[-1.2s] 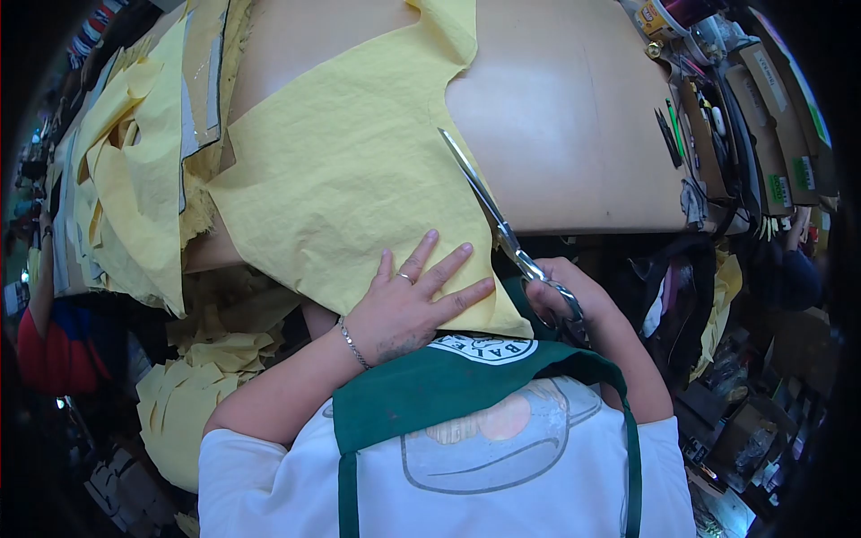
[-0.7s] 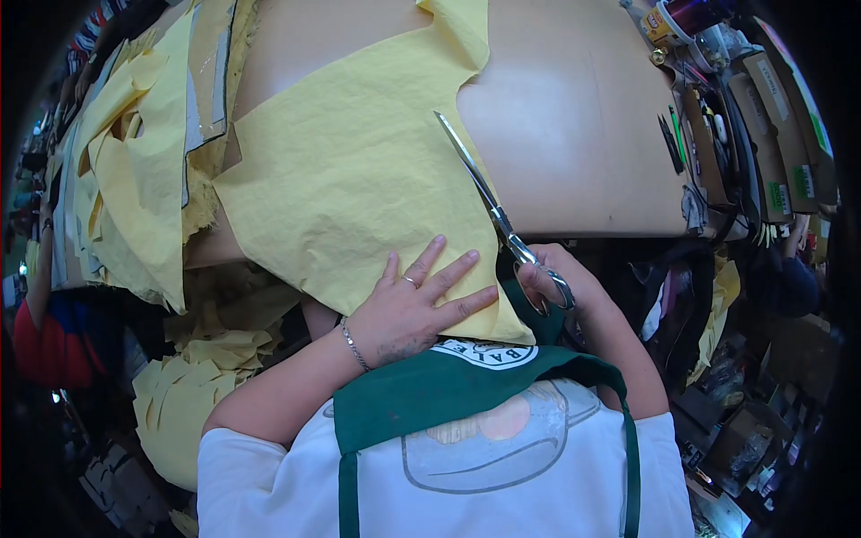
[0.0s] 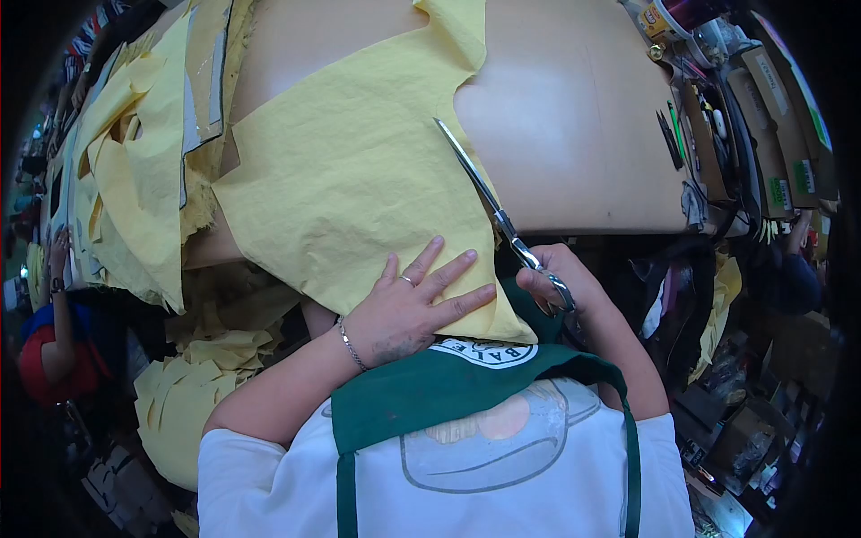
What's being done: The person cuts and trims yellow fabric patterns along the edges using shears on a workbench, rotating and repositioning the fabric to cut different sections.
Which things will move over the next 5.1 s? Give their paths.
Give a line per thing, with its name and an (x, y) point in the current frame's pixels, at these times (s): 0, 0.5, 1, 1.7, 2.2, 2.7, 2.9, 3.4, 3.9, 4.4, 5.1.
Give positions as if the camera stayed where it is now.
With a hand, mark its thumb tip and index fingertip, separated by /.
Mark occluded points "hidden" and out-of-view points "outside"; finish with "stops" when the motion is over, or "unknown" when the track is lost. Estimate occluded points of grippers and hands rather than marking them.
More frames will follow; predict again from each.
yellow fabric piece: (371, 179) (379, 183) (385, 186) (419, 190) (422, 191) (423, 193) (429, 193) (442, 199) (438, 187) (421, 154) (438, 174)
large metal shears: (506, 225) (503, 221) (507, 223) (490, 151) (495, 159) (498, 159) (501, 157) (498, 153) (504, 165) (521, 229) (531, 218)
left hand: (426, 323)/(484, 294) (425, 331)/(490, 305) (435, 343)/(501, 309) (452, 354)/(542, 305) (455, 352)/(539, 312) (454, 356)/(535, 312) (467, 357)/(546, 310) (501, 355)/(560, 308) (452, 326)/(508, 251) (423, 241)/(453, 210) (464, 274)/(492, 236)
right hand: (514, 280)/(535, 287) (524, 271)/(528, 286) (524, 276)/(525, 288) (507, 285)/(510, 292) (535, 275)/(511, 283) (532, 275)/(508, 283) (520, 273)/(510, 282) (513, 284)/(514, 288) (519, 283)/(511, 291) (529, 281)/(529, 296) (556, 281)/(546, 294)

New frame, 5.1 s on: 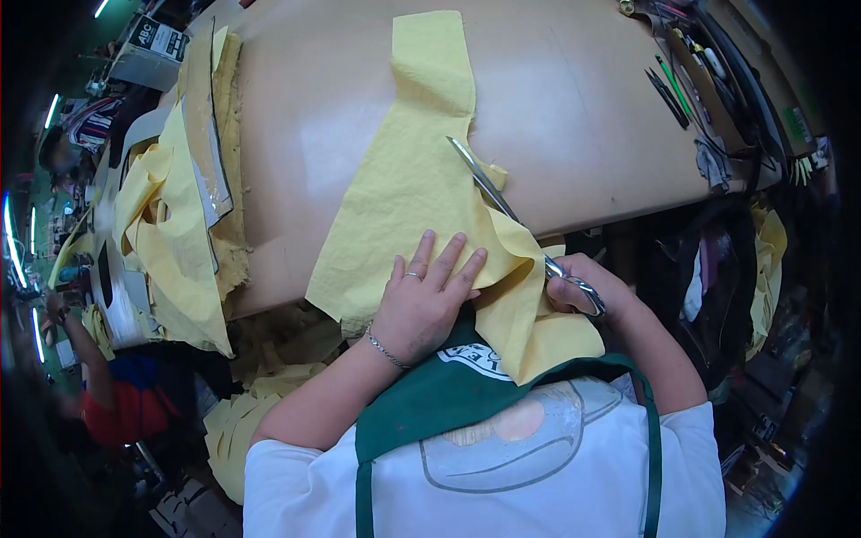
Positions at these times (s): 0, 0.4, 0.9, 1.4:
large metal shears: (518, 226) (539, 236) (539, 244) (528, 246)
left hand: (464, 293)/(481, 253) (455, 302)/(475, 262) (459, 259)/(487, 230) (466, 289)/(494, 263)
right hand: (547, 289)/(554, 299) (569, 287)/(580, 296) (567, 299)/(575, 305) (554, 302)/(555, 305)

